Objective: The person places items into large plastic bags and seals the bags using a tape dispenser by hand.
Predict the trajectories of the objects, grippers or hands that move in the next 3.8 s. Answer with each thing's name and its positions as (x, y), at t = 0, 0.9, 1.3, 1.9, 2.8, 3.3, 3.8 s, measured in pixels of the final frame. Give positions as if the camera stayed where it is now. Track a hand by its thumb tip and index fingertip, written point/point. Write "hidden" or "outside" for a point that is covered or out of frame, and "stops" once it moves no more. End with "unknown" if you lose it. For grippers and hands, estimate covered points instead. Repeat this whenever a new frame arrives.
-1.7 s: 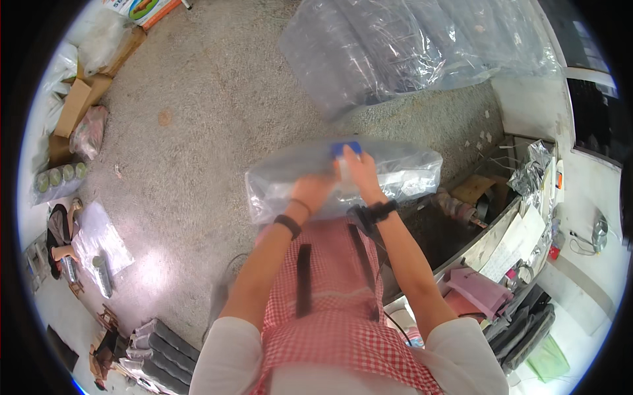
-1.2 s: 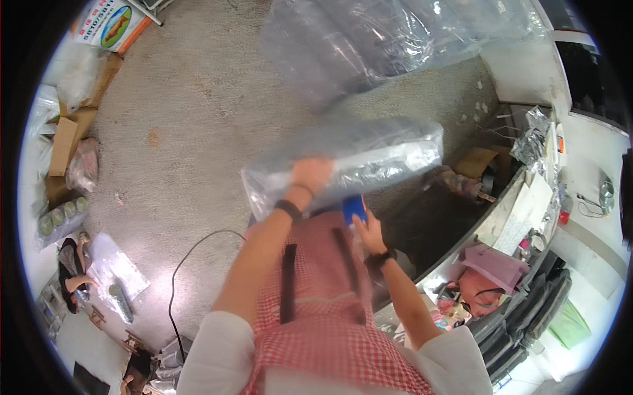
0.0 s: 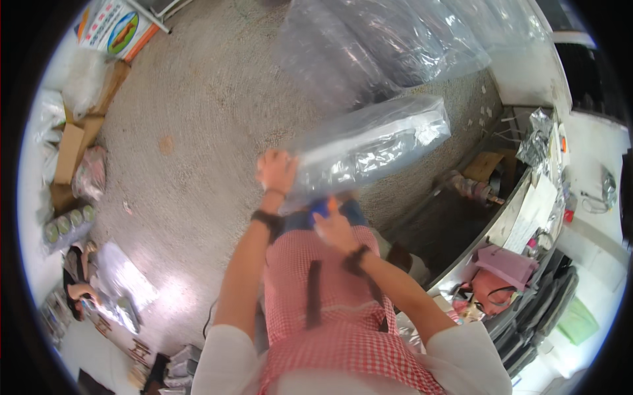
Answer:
blue and orange tape dispenser: (321, 208) (509, 225) stops
clear plastic bag of dark rolls: (361, 150) (336, 184) (396, 171) (491, 158) (615, 147) hidden hidden
left hand: (294, 161)/(286, 159) (276, 233)/(276, 233) (280, 228)/(279, 229) (383, 64)/(380, 80) unknown
right hand: (320, 226)/(320, 219) (509, 204)/(515, 205) (444, 133)/(443, 130) (475, 168)/(460, 169) (544, 147)/(537, 134) (554, 121)/(550, 105) (581, 65)/(575, 60)

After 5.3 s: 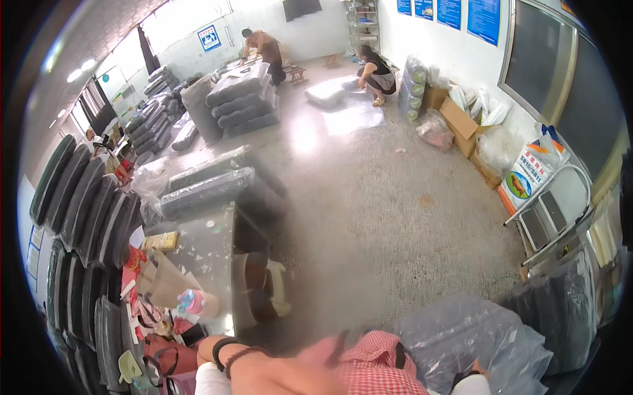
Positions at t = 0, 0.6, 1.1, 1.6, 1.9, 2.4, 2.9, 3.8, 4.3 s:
clear plastic bag of dark rolls: (450, 336) (441, 322) (474, 308) (449, 271) (439, 275) (398, 294) stops
left hand: outside (394, 186)/(402, 189) (437, 286)/(448, 273) (416, 249)/(414, 251) (414, 242)/(407, 246) (354, 245)/(348, 247) (395, 296)/(410, 294) (391, 266)/(405, 255) (381, 230)/(390, 227)
right hand: (477, 357)/(487, 364) (457, 365)/(462, 367) (415, 278)/(420, 278) (419, 263)/(434, 269) (416, 319)/(413, 322) (353, 353)/(353, 359) (410, 351)/(427, 360) (407, 315)/(405, 317) (409, 315)/(420, 313)

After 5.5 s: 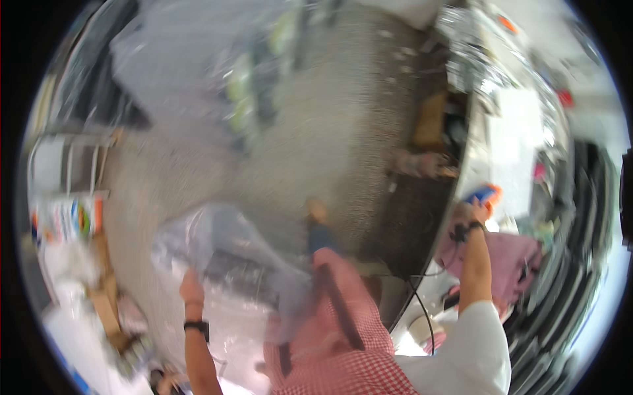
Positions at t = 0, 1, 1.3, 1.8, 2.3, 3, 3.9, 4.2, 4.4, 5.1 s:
blue and orange tape dispenser: (484, 197) (159, 301) (166, 296) (153, 288) (143, 284) (123, 297) (296, 247) (295, 238) (418, 186) (485, 191)
clear plastic bag of dark rolls: (235, 272) (231, 267) (231, 267) (231, 267) (226, 263) (219, 248) (202, 236) (207, 240) (208, 232) (257, 199)
left hand: (198, 273)/(197, 264) (191, 315)/(191, 307) (146, 276)/(152, 274) (142, 249)/(144, 248) (154, 261)/(159, 258) (219, 276)/(218, 270) (201, 258)/(207, 261) (197, 261)/(198, 249) (194, 261)/(185, 243) (275, 205)/(278, 198)
right hand: (482, 199)/(486, 204) (190, 305)/(183, 290) (196, 304)/(184, 291) (176, 303)/(177, 290) (160, 283)/(168, 276) (138, 287)/(149, 281) (292, 255)/(300, 238) (286, 237)/(294, 229) (403, 197)/(420, 190) (331, 247)/(324, 237)

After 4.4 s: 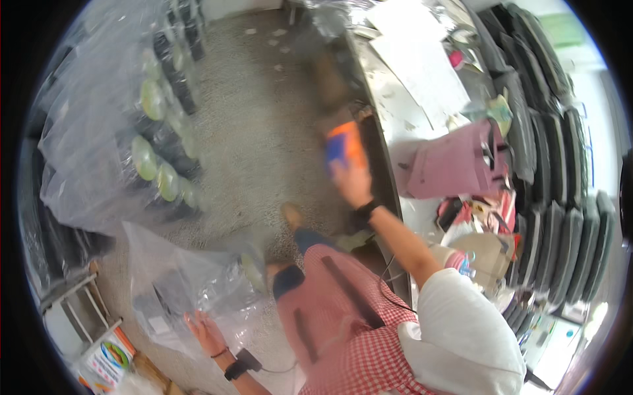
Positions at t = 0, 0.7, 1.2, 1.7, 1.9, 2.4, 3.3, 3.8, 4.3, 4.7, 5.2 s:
blue and orange tape dispenser: (343, 148) (419, 112) stops
clear plastic bag of dark rolls: (198, 291) (223, 240) (228, 257) (234, 262) (249, 267) (276, 266) (240, 281) (247, 290) (259, 287) (264, 276) (274, 270)
left hand: (200, 321)/(187, 310) (232, 238)/(232, 230) (259, 359)/(236, 334) (251, 358)/(250, 359) (283, 375)/(282, 379) (253, 331)/(241, 321) (193, 288)/(195, 280) (271, 308)/(269, 304) (267, 378)/(256, 375) (247, 345)/(242, 341) (271, 344)/(265, 340)
right hand: (338, 165)/(351, 150) (293, 247)/(283, 242) (290, 269)/(285, 275) (310, 279)/(309, 280) (328, 289)/(327, 288) (277, 258)/(258, 249) (301, 274)/(288, 275) (267, 281)/(254, 283) (287, 274)/(280, 276) (298, 273)/(292, 274) (303, 269)/(294, 256)

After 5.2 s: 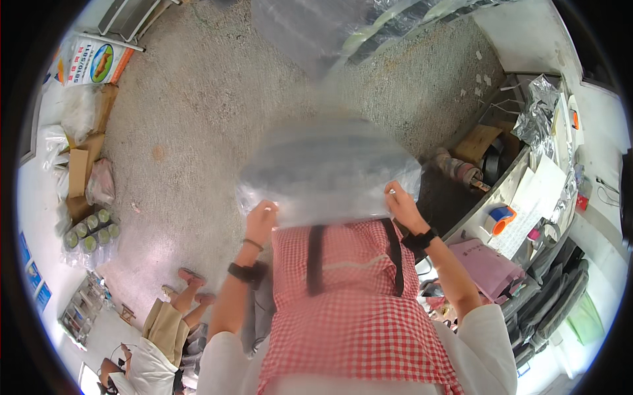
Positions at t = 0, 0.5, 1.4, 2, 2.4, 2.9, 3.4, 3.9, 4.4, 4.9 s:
blue and orange tape dispenser: (500, 219) (500, 219) (500, 219) (500, 219) (500, 219) (500, 219) (500, 219) (500, 219) (499, 221) (445, 148)
clear plastic bag of dark rolls: (329, 173) (332, 167) (331, 161) (327, 146) (329, 133) (331, 126) (342, 130) (352, 141) (357, 138) (338, 137)
left hand: (274, 214)/(272, 205) (287, 203)/(282, 201) (271, 196)/(267, 201) (324, 165)/(316, 166) (323, 143)/(313, 141) (318, 126)/(312, 126) (271, 129)/(266, 130) (360, 145)/(353, 137) (357, 130)/(344, 133) (364, 144)/(355, 145)
right hand: (385, 201)/(388, 187) (350, 207)/(350, 206) (339, 204)/(342, 205) (411, 178)/(417, 165) (324, 156)/(330, 146) (412, 137)/(413, 132) (377, 126)/(381, 123) (367, 142)/(369, 143) (487, 214)/(489, 224) (455, 157)/(445, 157)

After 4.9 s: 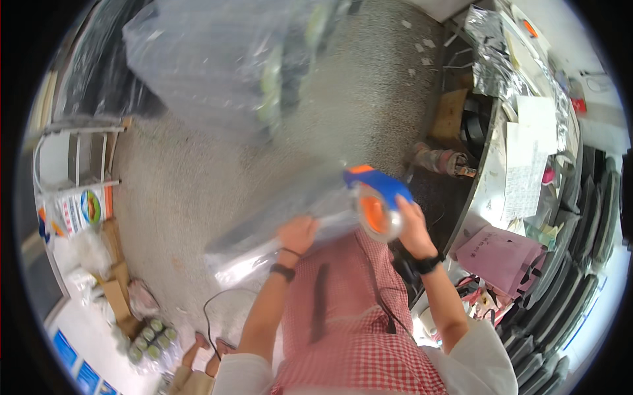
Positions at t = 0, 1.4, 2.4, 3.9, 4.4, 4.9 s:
blue and orange tape dispenser: (378, 199) (249, 240) (258, 261) (253, 308) (290, 275) (489, 204)
clear plastic bag of dark rolls: (287, 227) (280, 244) (271, 244) (237, 227) (281, 236) (312, 232)
left hand: (312, 221)/(305, 225) (271, 266)/(267, 266) (266, 257)/(262, 255) (207, 238)/(203, 240) (224, 261)/(217, 240) (311, 212)/(310, 197)
right hand: (395, 201)/(386, 203) (252, 245)/(254, 241) (261, 273)/(268, 266) (253, 318)/(255, 306) (288, 281)/(299, 268) (478, 209)/(484, 213)

